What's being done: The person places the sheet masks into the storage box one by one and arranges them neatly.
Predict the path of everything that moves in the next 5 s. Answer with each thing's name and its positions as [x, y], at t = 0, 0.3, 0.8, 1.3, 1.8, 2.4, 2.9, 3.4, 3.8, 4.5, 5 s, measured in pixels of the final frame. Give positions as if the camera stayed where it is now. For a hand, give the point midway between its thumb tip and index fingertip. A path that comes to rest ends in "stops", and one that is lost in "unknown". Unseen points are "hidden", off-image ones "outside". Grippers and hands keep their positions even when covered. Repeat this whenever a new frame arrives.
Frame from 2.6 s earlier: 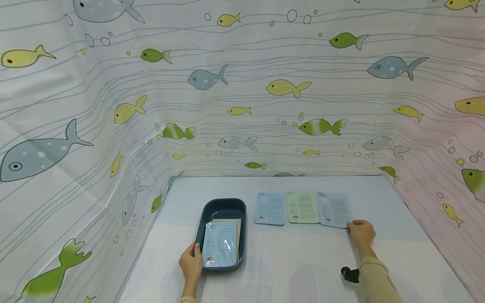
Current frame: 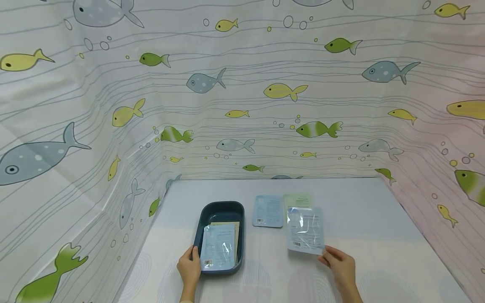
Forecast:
pale lavender-blue sheet mask packet: [305, 230] [298, 229] [284, 228] [269, 228] [253, 230] [239, 233] [231, 239] [224, 242] [219, 245] stops
right hand: [322, 253] [315, 250] [300, 248] [284, 245] [268, 245] [253, 246] [243, 249] [234, 254] [229, 259] [227, 260] [251, 246]

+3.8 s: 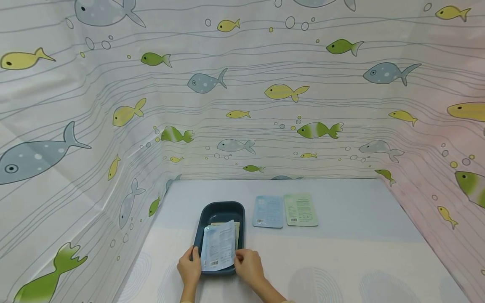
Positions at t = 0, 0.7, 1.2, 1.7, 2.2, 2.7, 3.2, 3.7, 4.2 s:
right hand: [230, 259] [228, 261] [252, 246] [292, 229] [313, 221] [311, 220] [311, 224] [313, 224] [314, 228]

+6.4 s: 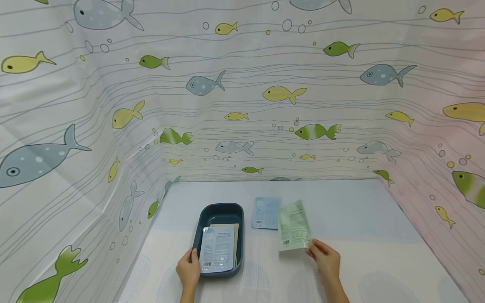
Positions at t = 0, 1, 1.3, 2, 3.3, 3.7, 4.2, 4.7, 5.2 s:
light green sheet mask packet: [294, 226] [264, 226] [251, 225] [229, 230] [216, 245] stops
right hand: [305, 243] [276, 239] [261, 236] [238, 238] [226, 257] [226, 262] [227, 260] [243, 246] [274, 222]

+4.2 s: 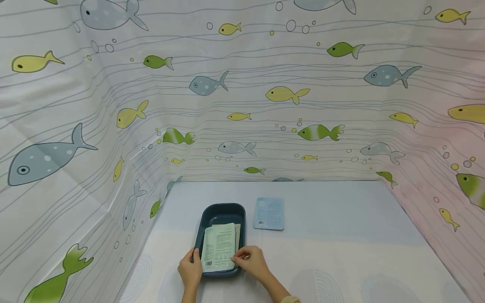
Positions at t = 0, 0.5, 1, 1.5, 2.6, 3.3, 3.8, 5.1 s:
sky blue sheet mask packet: [269, 213] [269, 213] [269, 213] [270, 214] [272, 218] [272, 220] [268, 224] [246, 234]
right hand: [229, 260] [246, 247] [277, 223] [279, 223] [279, 232] [280, 237] [276, 242] [256, 250]

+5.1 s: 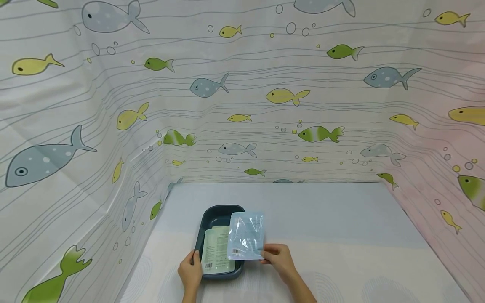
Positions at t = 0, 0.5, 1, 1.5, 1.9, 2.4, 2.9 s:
sky blue sheet mask packet: [246, 236] [233, 239] [227, 242] [221, 248] stops
right hand: [256, 252] [244, 254] [237, 255] [231, 259] [229, 260] [229, 259] [238, 258]

